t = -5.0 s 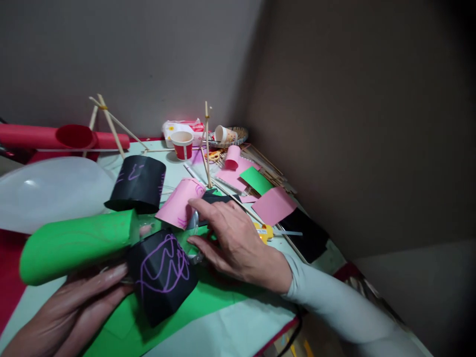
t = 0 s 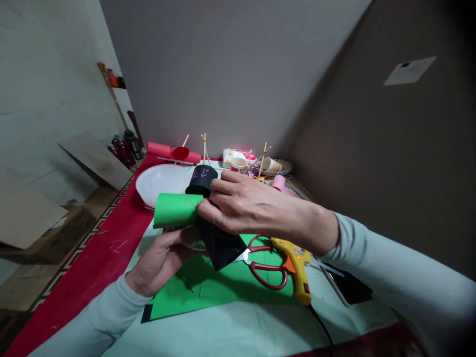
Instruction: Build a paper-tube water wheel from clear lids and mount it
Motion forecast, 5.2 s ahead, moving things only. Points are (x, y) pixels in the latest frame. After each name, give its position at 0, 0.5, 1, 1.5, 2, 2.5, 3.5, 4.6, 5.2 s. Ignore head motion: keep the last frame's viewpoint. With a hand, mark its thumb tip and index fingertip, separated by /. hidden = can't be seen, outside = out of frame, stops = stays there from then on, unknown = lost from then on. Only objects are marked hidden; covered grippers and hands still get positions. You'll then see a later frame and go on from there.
clear lid wheel with green and black paper tubes: (206, 208) (183, 192) (70, 170) (90, 155) (82, 159) (105, 162) (94, 164) (199, 235) (205, 236)
pink paper tube with purple drawing: hidden (210, 174) (109, 143) (124, 133) (113, 136) (132, 143) (120, 141) (230, 230) (240, 249)
wooden chopstick: (216, 193) (193, 163) (61, 129) (86, 119) (76, 123) (109, 137) (91, 132) (219, 230) (224, 233)
left hand: (199, 231)/(193, 230) (166, 220)/(166, 211) (61, 208)/(59, 179) (86, 188)/(83, 154) (78, 189)/(77, 162) (100, 192)/(90, 182) (90, 192)/(84, 170) (183, 255)/(177, 244) (195, 249)/(193, 228)
right hand: (213, 200)/(217, 213) (280, 125)/(232, 124) (188, 199)/(185, 183) (174, 198)/(172, 196) (175, 197)/(176, 200) (174, 200)/(172, 201) (171, 198)/(171, 201) (268, 215)/(258, 204) (266, 249)/(253, 226)

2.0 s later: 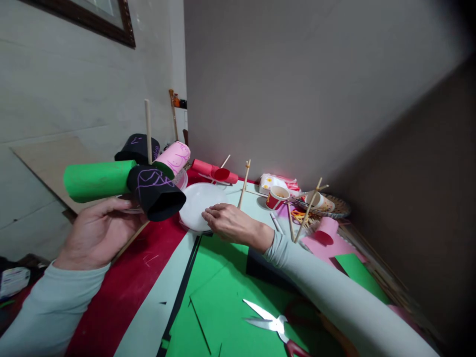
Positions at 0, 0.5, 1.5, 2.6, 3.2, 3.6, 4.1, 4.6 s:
clear lid wheel with green and black paper tubes: (146, 177) (162, 182) (153, 181) (232, 283) (236, 282) (225, 271) (211, 256) (211, 252)
pink paper tube with purple drawing: (173, 159) (186, 167) (177, 163) (268, 288) (276, 317) (271, 332) (232, 293) (235, 291)
wooden chopstick: (150, 147) (170, 160) (158, 154) (255, 284) (258, 285) (242, 269) (213, 263) (213, 241)
left hand: (136, 204)/(141, 178) (151, 209)/(147, 200) (143, 206)/(145, 185) (211, 306)/(207, 288) (224, 300)/(223, 265) (211, 290)/(214, 256) (195, 274)/(204, 254) (190, 269)/(200, 252)
right hand: (210, 220)/(209, 223) (207, 223)/(205, 223) (206, 221)/(204, 223) (321, 281)/(306, 258) (315, 335)/(299, 292) (300, 340)/(281, 292) (265, 329)/(258, 270) (245, 294)/(249, 239)

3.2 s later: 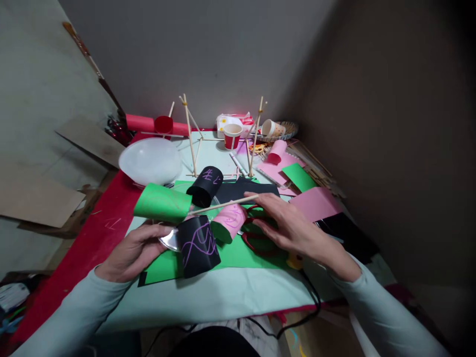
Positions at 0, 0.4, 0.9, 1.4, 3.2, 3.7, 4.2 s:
clear lid wheel with green and black paper tubes: (192, 211) (180, 207) (166, 200) (167, 199) hidden hidden hidden
pink paper tube with purple drawing: (229, 222) (227, 233) (195, 221) (193, 217) (222, 197) (224, 200) (225, 201)
wooden chopstick: (212, 207) (197, 200) (170, 205) (166, 189) hidden hidden hidden
left hand: (178, 225)/(180, 204) (166, 222)/(168, 200) (149, 216)/(161, 202) (145, 216)/(156, 202) unknown
right hand: (255, 221)/(242, 198) (246, 228)/(228, 204) (218, 231)/(205, 194) (202, 216)/(199, 176) (231, 214)/(230, 183) (228, 217)/(225, 190) (229, 219)/(227, 193)

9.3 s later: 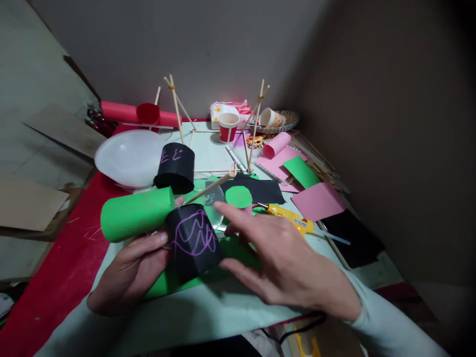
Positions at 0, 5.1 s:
right hand: (226, 254)/(218, 205) (233, 169)/(229, 148)

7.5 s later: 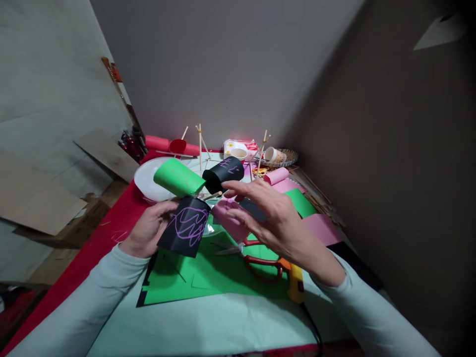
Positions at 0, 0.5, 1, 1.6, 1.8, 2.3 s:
clear lid wheel with green and black paper tubes: hidden (204, 202) (210, 200) (223, 195) (224, 191) (231, 190)
pink paper tube with purple drawing: hidden (235, 221) (236, 220) (240, 215) (238, 210) hidden
wooden chopstick: hidden (212, 198) (221, 198) (238, 192) (230, 185) (230, 180)
right hand: (228, 210)/(221, 191) (227, 192)/(225, 196) (251, 202)/(244, 200) (269, 195)/(264, 196) (275, 190)/(268, 191) (281, 188)/(274, 187)

